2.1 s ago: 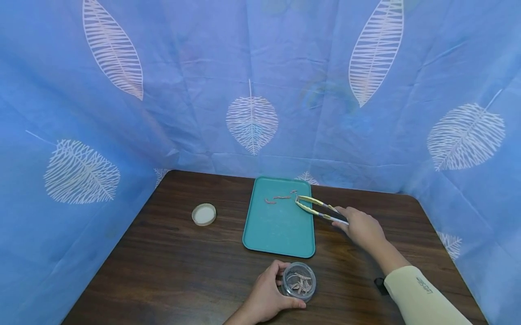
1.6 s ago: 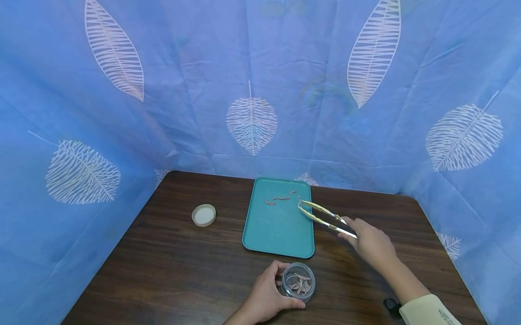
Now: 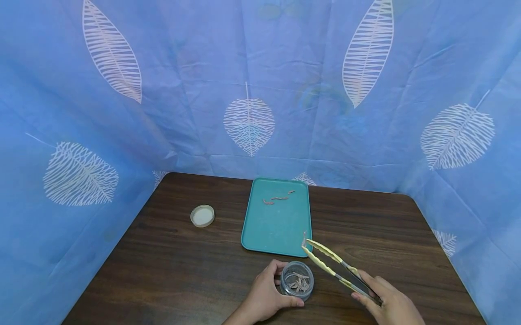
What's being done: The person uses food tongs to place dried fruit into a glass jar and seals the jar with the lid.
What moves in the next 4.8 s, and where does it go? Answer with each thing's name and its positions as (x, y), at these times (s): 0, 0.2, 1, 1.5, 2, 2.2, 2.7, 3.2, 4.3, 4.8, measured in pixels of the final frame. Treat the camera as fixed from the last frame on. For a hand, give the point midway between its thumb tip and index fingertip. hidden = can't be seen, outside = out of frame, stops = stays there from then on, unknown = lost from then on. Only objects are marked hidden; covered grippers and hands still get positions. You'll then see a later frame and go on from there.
yellow-tipped food tongs: (344, 272) (344, 279) (345, 298) (347, 292) (347, 276) (343, 271) (333, 259) (323, 244) (297, 223) (293, 217)
dried fruit strip: (304, 239) (302, 245) (299, 269) hidden hidden hidden hidden hidden hidden hidden
right hand: (361, 284) (362, 290) (365, 306) (365, 300) (364, 288) (362, 283) (349, 269) (336, 255) (312, 228) (307, 221)

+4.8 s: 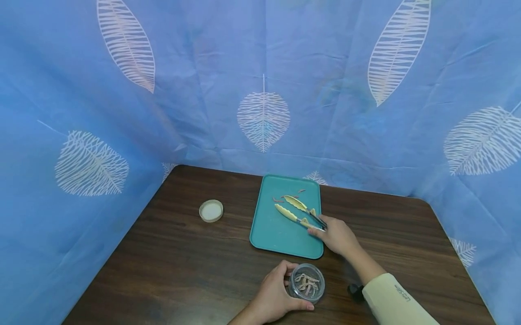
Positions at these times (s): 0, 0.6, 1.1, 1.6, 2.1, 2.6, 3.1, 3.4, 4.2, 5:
yellow-tipped food tongs: (304, 217) (304, 215) (308, 216) (315, 223) (326, 238) (340, 261) (349, 281) (355, 292) (361, 307) (358, 287)
dried fruit strip: (277, 201) (276, 200) (280, 200) (285, 200) (292, 213) (301, 232) (307, 247) (311, 257) (310, 275) hidden
right hand: (319, 222) (317, 222) (322, 224) (327, 231) (339, 247) (356, 271) (367, 293) (373, 304) (381, 323) unknown

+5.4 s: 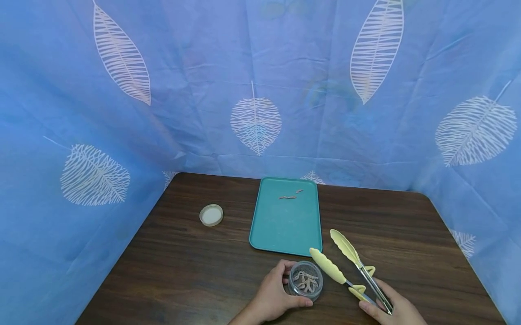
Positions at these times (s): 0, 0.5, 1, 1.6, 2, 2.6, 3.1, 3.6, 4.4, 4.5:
yellow-tipped food tongs: (355, 274) (344, 253) (332, 238) (317, 221) (313, 214) (311, 209) (313, 209) (314, 210) (320, 223) (321, 226)
right hand: (369, 288) (358, 263) (346, 246) (333, 228) (328, 221) (327, 215) (328, 215) (329, 217) (336, 232) (336, 235)

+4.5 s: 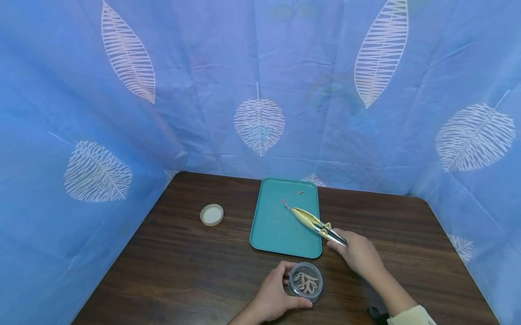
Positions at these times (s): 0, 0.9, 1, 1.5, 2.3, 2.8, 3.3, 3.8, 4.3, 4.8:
yellow-tipped food tongs: (322, 227) (339, 261) (341, 265) (353, 283) (362, 303) (362, 282) (356, 253) (339, 230) (325, 215) (318, 207)
dried fruit strip: (288, 207) (297, 227) (299, 230) (303, 246) (307, 273) hidden hidden hidden hidden hidden
right hand: (336, 237) (355, 271) (357, 276) (371, 295) (386, 314) (385, 294) (371, 266) (352, 243) (340, 224) (333, 216)

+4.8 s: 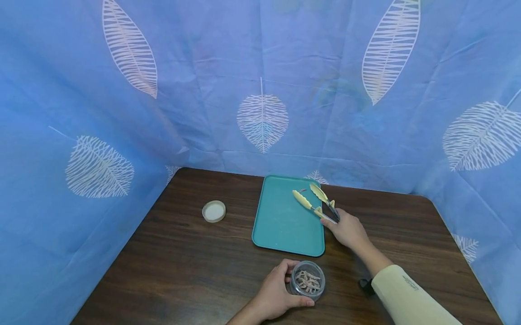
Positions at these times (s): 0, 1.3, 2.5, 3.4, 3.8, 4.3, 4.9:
yellow-tipped food tongs: (321, 205) (319, 201) (321, 205) (332, 219) (334, 236) (345, 253) (358, 282)
short dried fruit piece: (303, 190) (301, 190) (298, 190) (301, 197) (299, 214) (307, 226) (314, 249)
right hand: (336, 215) (334, 211) (335, 214) (347, 229) (351, 248) (363, 266) (378, 295)

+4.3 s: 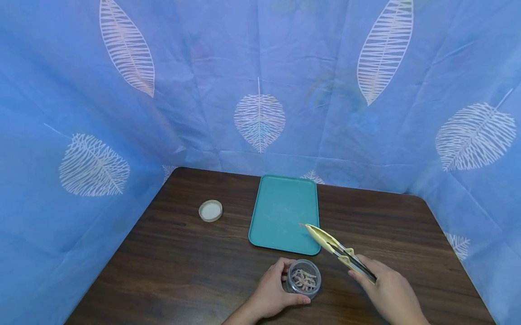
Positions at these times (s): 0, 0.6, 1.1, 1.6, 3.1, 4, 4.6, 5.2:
yellow-tipped food tongs: (340, 251) (354, 279) (354, 295) (352, 290) (404, 250) (404, 256) (406, 262) (406, 262)
short dried fruit piece: (303, 225) (310, 247) (305, 267) hidden hidden hidden hidden hidden
right hand: (359, 264) (373, 292) (373, 308) (371, 303) (417, 267) (418, 278) (387, 271) (325, 283)

